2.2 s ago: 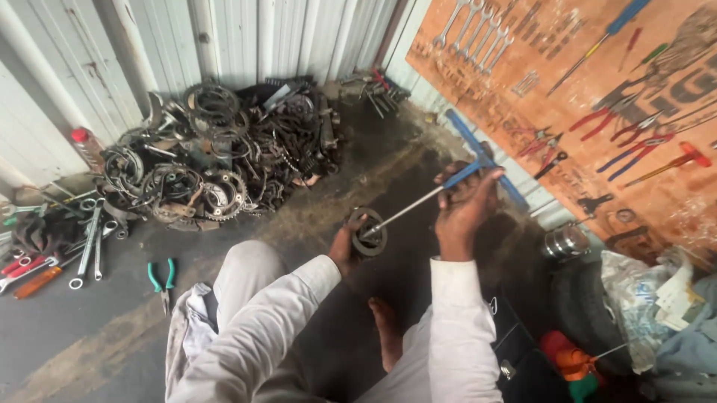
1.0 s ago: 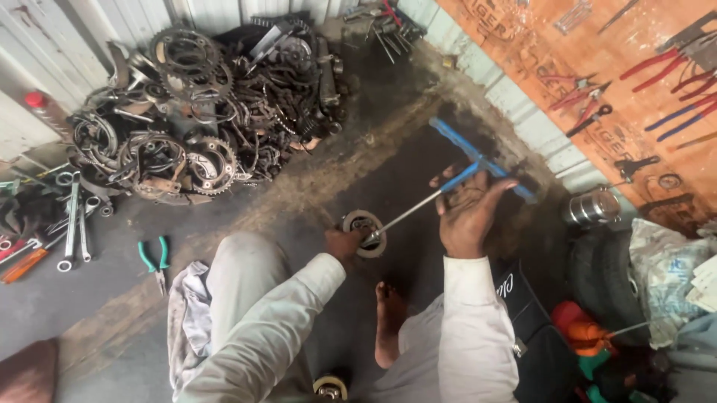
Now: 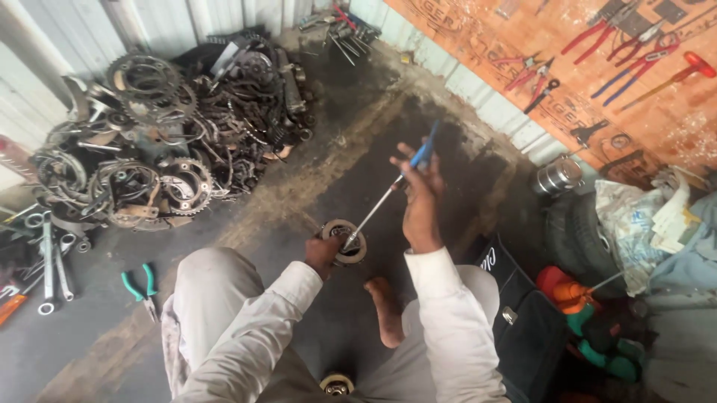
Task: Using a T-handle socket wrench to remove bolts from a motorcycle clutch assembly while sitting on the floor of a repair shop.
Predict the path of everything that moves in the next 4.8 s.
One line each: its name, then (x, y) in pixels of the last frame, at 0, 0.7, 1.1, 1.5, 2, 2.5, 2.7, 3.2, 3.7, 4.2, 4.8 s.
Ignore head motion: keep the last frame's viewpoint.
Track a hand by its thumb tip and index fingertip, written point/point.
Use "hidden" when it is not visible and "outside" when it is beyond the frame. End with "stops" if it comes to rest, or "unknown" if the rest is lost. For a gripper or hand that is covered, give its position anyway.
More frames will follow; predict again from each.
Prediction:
blue T-handle socket wrench: (400, 179) (526, 167) (338, 269) (401, 196) (428, 166) (404, 173) (404, 170) (405, 170) (401, 173) stops
round metal clutch assembly: (343, 242) (340, 235) (339, 236) (347, 234) (338, 228) (328, 230) (329, 230) (333, 229) (334, 231) (339, 237) (343, 245)
left hand: (344, 234)/(341, 233) (339, 230)/(339, 231) (340, 236)/(339, 238) (347, 232)/(327, 234) (340, 226)/(336, 227) (326, 230)/(316, 230) (333, 227)/(320, 229) (336, 227)/(326, 224) (335, 225)/(323, 234) (339, 230)/(331, 236) (344, 238)/(337, 239)
right hand: (422, 159)/(419, 140) (434, 231)/(556, 136) (392, 299)/(379, 212) unknown

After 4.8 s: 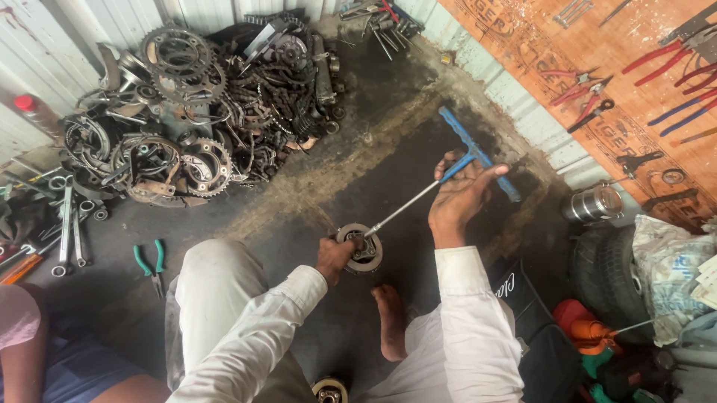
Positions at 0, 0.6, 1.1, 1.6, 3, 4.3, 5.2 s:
blue T-handle socket wrench: (430, 187) (427, 192) (419, 186) (419, 182) (414, 179) (428, 187) (422, 183)
left hand: (360, 242)/(353, 240) (363, 251)/(349, 249) (361, 242)/(349, 245) (362, 245)/(358, 249) (358, 244)/(354, 245) (366, 251)/(364, 253) (366, 249)/(362, 251)
right hand: (510, 171)/(462, 152) (480, 145)/(447, 151) (456, 150)/(465, 136) (483, 148)/(455, 129) (457, 140)/(442, 142) (481, 140)/(453, 141) (487, 148)/(446, 140)

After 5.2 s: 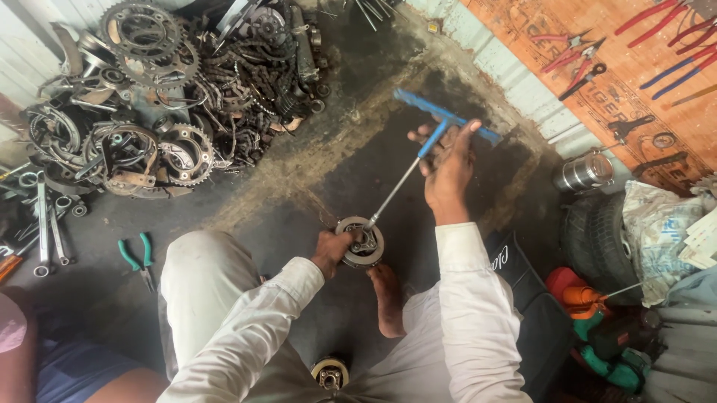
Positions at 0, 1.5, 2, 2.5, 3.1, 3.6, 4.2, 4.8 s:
blue T-handle socket wrench: (413, 165) (425, 173) (412, 168) (418, 171) (412, 169) (413, 174) (414, 170) (417, 179)
round metal clutch assembly: (360, 241) (362, 245) (360, 244) (361, 244) (357, 241) (357, 242) (355, 239) (344, 225)
left hand: (359, 234)/(356, 236) (362, 238)/(361, 238) (359, 236)/(356, 237) (360, 236)/(357, 239) (356, 233)/(352, 234) (357, 234)/(352, 236) (355, 231)/(352, 231) (349, 220)/(338, 219)
right hand: (479, 125)/(437, 119) (490, 120)/(452, 138) (444, 127)/(446, 118) (483, 124)/(443, 129) (449, 127)/(439, 117) (477, 123)/(440, 130) (439, 124)/(435, 121) (477, 134)/(444, 138)

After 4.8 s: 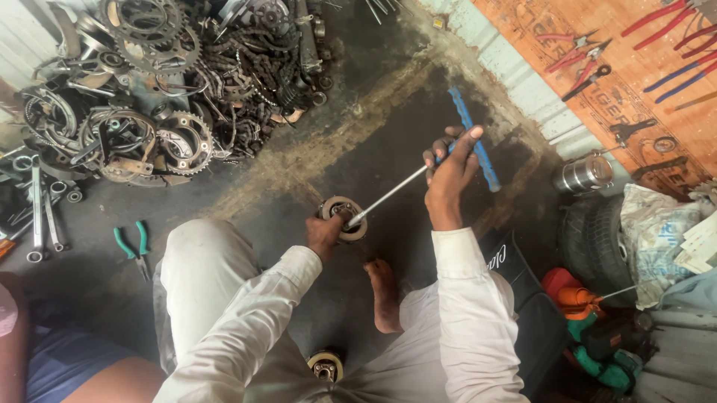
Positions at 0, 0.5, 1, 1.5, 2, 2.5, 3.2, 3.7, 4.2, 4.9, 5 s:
blue T-handle socket wrench: (418, 172) (416, 174) (412, 170) (402, 170) (400, 171) (408, 179) (394, 172) (400, 171) stops
round metal clutch assembly: (343, 218) (340, 217) (340, 218) (346, 223) (347, 225) (351, 236) (344, 232) stops
left hand: (348, 213)/(336, 211) (344, 213)/(334, 208) (344, 213)/(336, 211) (347, 216)/(341, 220) (348, 217)/(345, 218) (354, 226)/(348, 227) (348, 221)/(343, 223) stops
right hand: (480, 128)/(446, 132) (474, 129)/(444, 132) (464, 129)/(436, 132) (439, 130)/(422, 123) (451, 144)/(428, 139) (454, 122)/(426, 134) (449, 124)/(414, 134) (444, 124)/(423, 126) (413, 127)/(422, 127) (449, 123)/(406, 127) (447, 123)/(407, 126)

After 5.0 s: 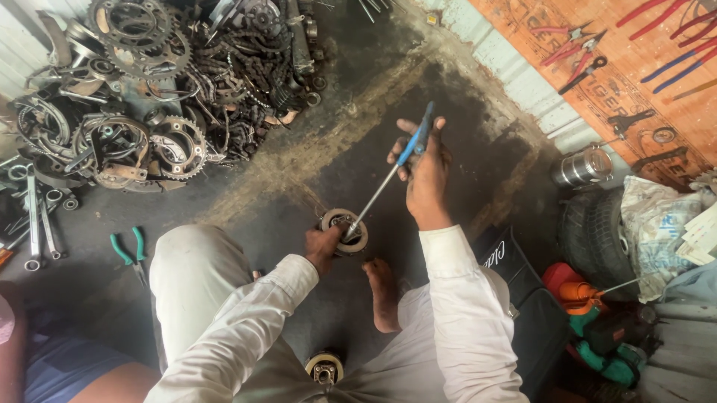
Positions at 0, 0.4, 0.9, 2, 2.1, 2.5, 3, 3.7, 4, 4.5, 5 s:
right hand: (441, 122)/(401, 127) (390, 141)/(405, 127) (394, 141)/(407, 132) (407, 136)/(407, 118) (405, 137)/(406, 118) (401, 136)/(417, 123) (408, 134)/(419, 120) (399, 136)/(408, 113) (392, 139)/(411, 118) (392, 143)/(401, 126) (385, 147)/(403, 129)

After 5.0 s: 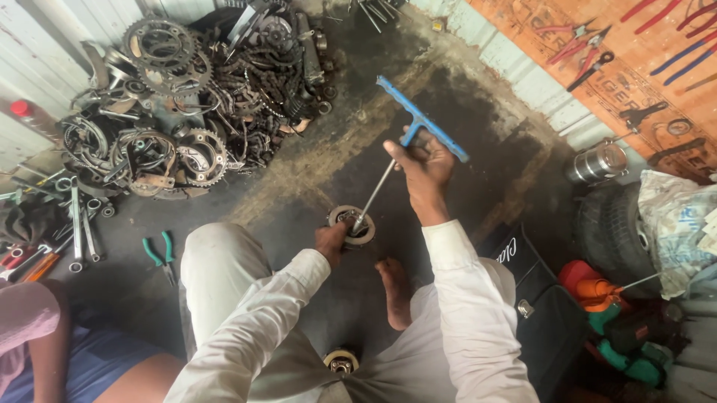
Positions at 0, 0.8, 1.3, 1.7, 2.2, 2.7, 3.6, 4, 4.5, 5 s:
right hand: (388, 147)/(405, 129) (405, 140)/(412, 120) (400, 145)/(414, 128) (405, 144)/(415, 126) (403, 144)/(412, 125) (404, 144)/(417, 131) (402, 144)/(419, 126) (405, 144)/(417, 129) (405, 143)/(413, 126) (402, 143)/(417, 130)

